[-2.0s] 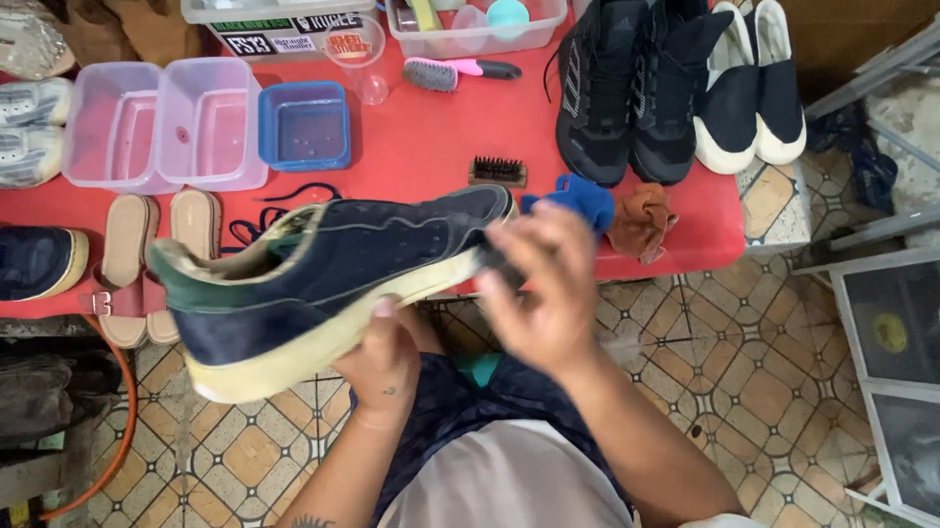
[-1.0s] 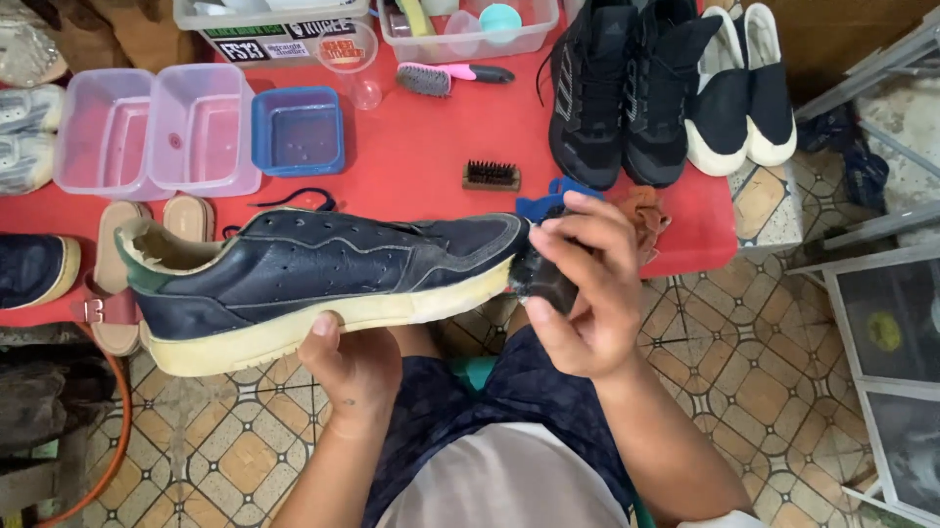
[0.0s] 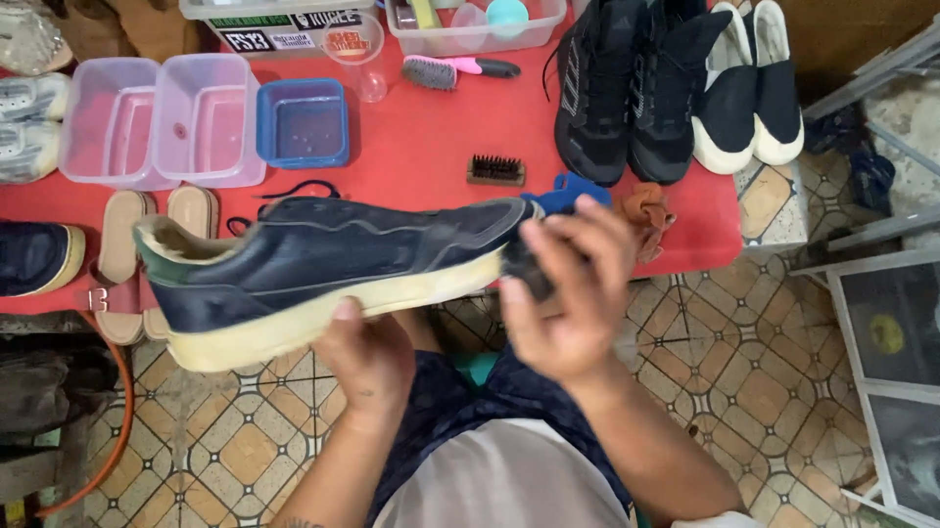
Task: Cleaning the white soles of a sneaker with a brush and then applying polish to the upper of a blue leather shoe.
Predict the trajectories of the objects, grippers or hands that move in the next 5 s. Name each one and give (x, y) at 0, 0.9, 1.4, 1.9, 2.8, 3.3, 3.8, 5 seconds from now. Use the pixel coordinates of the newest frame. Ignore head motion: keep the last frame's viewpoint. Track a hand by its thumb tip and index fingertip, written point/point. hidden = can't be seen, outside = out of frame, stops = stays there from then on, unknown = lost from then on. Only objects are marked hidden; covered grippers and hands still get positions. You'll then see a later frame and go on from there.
navy sneaker with cream sole and green heel: (335, 271) (350, 274) (342, 268) (360, 249) (412, 257) (411, 256) (413, 260) (420, 260)
black soapy scrub brush: (529, 267) (474, 280) (514, 248) (516, 247) (515, 234) (490, 229) (470, 251) (471, 262)
left hand: (352, 290)/(340, 260) (412, 277)/(401, 272) (389, 281)/(353, 276) (386, 266)/(326, 263) (375, 293)/(351, 277) (384, 300)/(359, 293) (413, 305)/(382, 307) (420, 309)/(378, 300)
right hand: (507, 281)/(527, 228) (438, 291)/(451, 246) (549, 225)/(525, 199) (556, 220)/(519, 189) (527, 203)/(515, 191) (465, 250)/(483, 217) (447, 270)/(454, 244) (447, 285)/(446, 259)

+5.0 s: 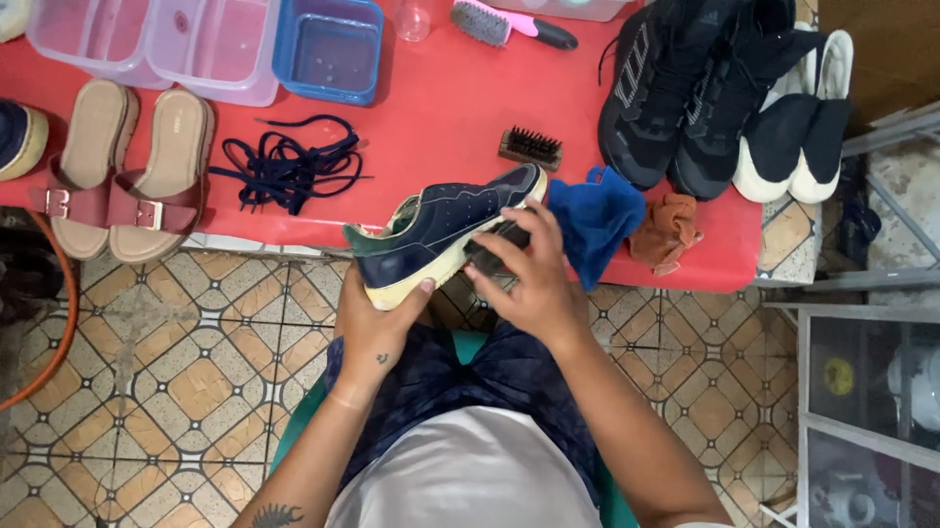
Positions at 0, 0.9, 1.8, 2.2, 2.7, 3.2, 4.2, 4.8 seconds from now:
black soapy scrub brush: (499, 245) (531, 218) (491, 240) (491, 238) (540, 199) (516, 216) (513, 217) (473, 245)
left hand: (436, 285)/(389, 265) (450, 277)/(404, 258) (449, 275)/(401, 255) (443, 281)/(396, 255) (442, 272)/(407, 255) (441, 274)/(400, 256) (445, 276)/(406, 258) (438, 273)/(398, 253)
right hand: (467, 264)/(474, 237) (496, 227)/(508, 210) (463, 272)/(471, 235) (467, 276)/(472, 235) (506, 223)/(524, 190) (482, 239)/(493, 209) (484, 241)/(495, 203) (449, 280)/(457, 235)

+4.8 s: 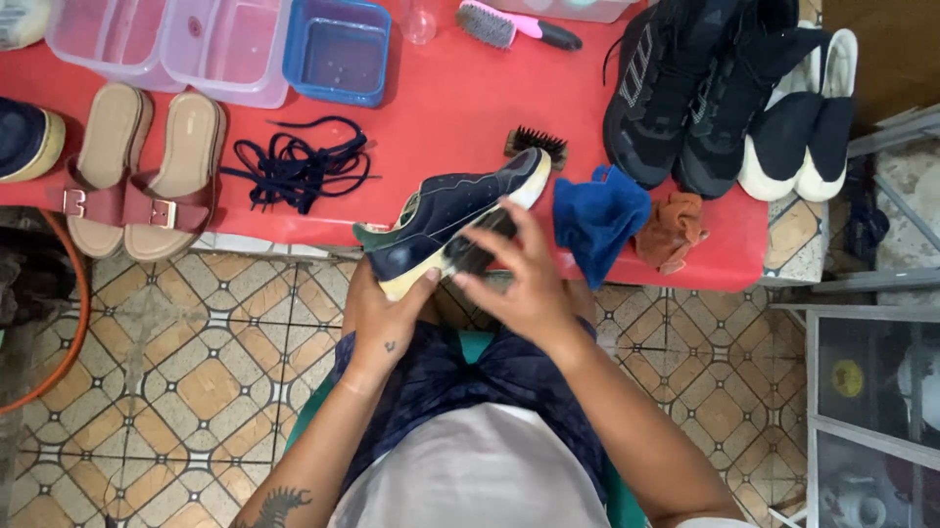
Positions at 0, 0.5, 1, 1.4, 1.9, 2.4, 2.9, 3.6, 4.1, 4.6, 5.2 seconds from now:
black soapy scrub brush: (480, 242) (513, 219) (528, 209) (521, 218) (504, 227) (512, 227) (464, 260) (469, 254) (486, 238) (498, 231) (494, 238)
left hand: (447, 269)/(406, 250) (453, 274)/(410, 249) (454, 275)/(412, 255) (446, 268)/(408, 247) (448, 265)/(406, 244) (461, 267)/(418, 244) (430, 248)/(404, 242) (435, 254)/(402, 241) stops
right hand: (456, 277)/(465, 232) (483, 254)/(494, 210) (495, 238)/(512, 195) (496, 255)/(505, 213) (475, 258)/(491, 217) (480, 252)/(498, 213) (435, 299)/(449, 252) (440, 290)/(458, 244) (455, 272)/(473, 227) (468, 262)/(484, 220) (468, 270)/(478, 227)

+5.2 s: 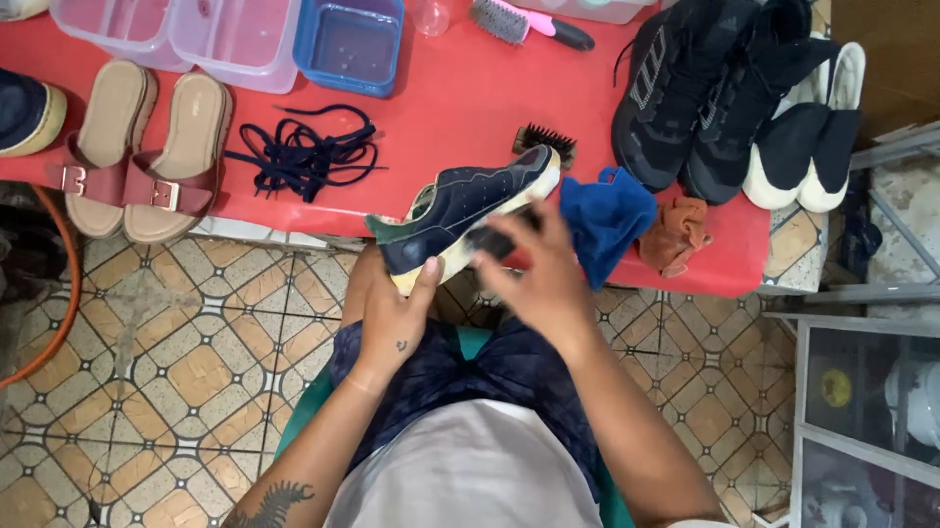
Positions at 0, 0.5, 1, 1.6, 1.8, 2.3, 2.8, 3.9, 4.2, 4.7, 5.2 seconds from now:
black soapy scrub brush: (504, 235) (484, 253) (514, 226) (507, 229) (472, 253) (495, 238) (500, 231) (523, 217) (532, 209) (553, 191) (571, 168)
left hand: (451, 247)/(415, 240) (447, 250)/(409, 242) (444, 246)/(408, 239) (444, 247)/(409, 239) (435, 239)/(405, 234) (442, 252)/(404, 240) (440, 244)/(404, 234) (446, 257)/(416, 249) (438, 251)/(411, 248) (438, 247)/(408, 242) (420, 237)/(396, 240)
right hand: (476, 266)/(488, 222) (463, 287)/(471, 238) (485, 253)/(501, 214) (469, 258)/(491, 220) (438, 291)/(457, 242) (460, 270)/(482, 227) (467, 264)/(486, 222) (482, 247)/(505, 210) (498, 238)/(516, 200) (523, 224)/(539, 186) (546, 190)/(559, 156)

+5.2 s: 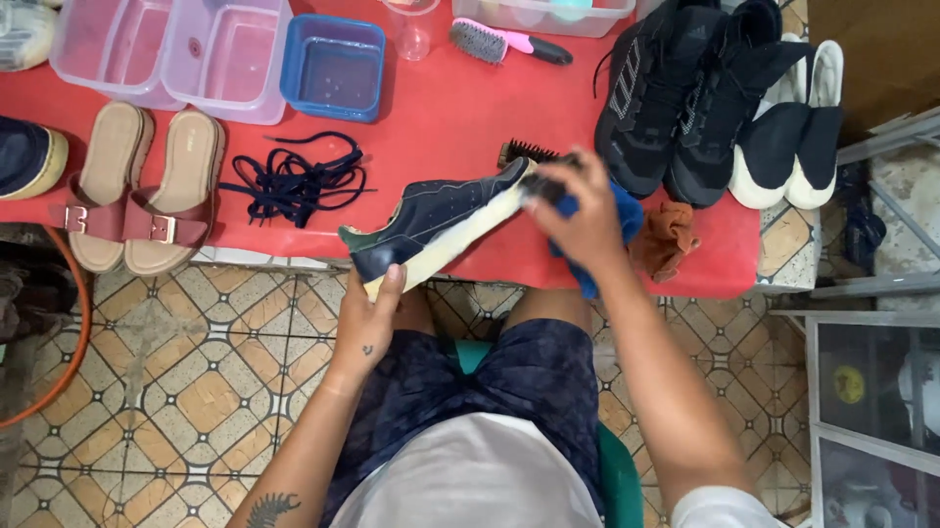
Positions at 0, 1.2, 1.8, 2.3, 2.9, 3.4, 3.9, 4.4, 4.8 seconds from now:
navy sneaker with cream sole and green heel: (435, 224) (435, 223) (399, 219) (393, 223) stops
black soapy scrub brush: (549, 182) (542, 199) (553, 220) (517, 216) stops
orange cloth: (665, 239) (665, 239) (665, 239) (665, 239) (665, 231) (656, 188) (496, 139) (480, 144) (451, 173)
left hand: (404, 257)/(384, 261) (397, 256)/(376, 259) (328, 243)/(370, 258) (328, 256)/(355, 257) (334, 255)/(340, 256) (320, 253)/(360, 256) (318, 263)/(359, 269) (335, 255)/(348, 265) (337, 247)/(345, 260)
right hand: (529, 204)/(539, 171) (522, 221)/(528, 184) (582, 221)/(557, 218) (550, 238)/(552, 228) (639, 246)/(681, 224) (655, 189)/(678, 180) (507, 147)/(498, 128) (492, 155)/(480, 123) (465, 185)/(448, 151)

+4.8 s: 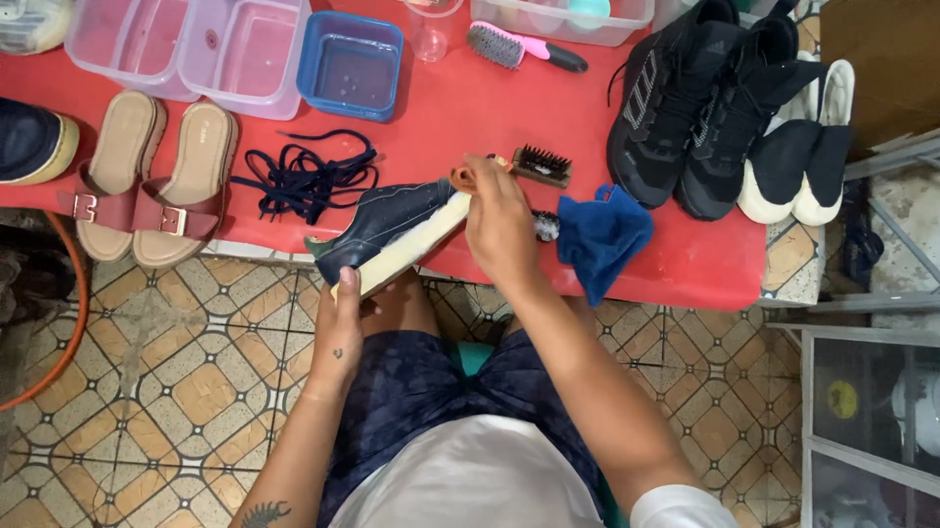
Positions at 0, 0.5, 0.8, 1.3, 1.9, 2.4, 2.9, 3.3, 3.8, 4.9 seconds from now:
navy sneaker with cream sole and green heel: (402, 230) (411, 220) (414, 221) (414, 225) (422, 228) (429, 220) stops
orange cloth: (467, 177) (407, 233) (406, 244) (438, 262) (515, 222) (474, 255) (433, 267) (435, 295) (502, 228) (437, 302)
left hand: (352, 248)/(356, 260) (358, 255)/(356, 265) (374, 257)/(360, 266) (365, 257)/(363, 266) (379, 262)/(365, 266) (404, 262)/(372, 261) (407, 256)/(373, 256) (394, 256)/(366, 255) (392, 255)/(366, 255) (404, 258)/(370, 252)
right hand: (480, 190)/(465, 155) (418, 243)/(406, 213) (418, 256)/(402, 222) (453, 241)/(458, 203) (517, 208)/(541, 183) (479, 249)/(482, 220) (444, 279)/(432, 246) (431, 282)/(419, 257) (490, 207)/(507, 189) (440, 294)/(417, 273)

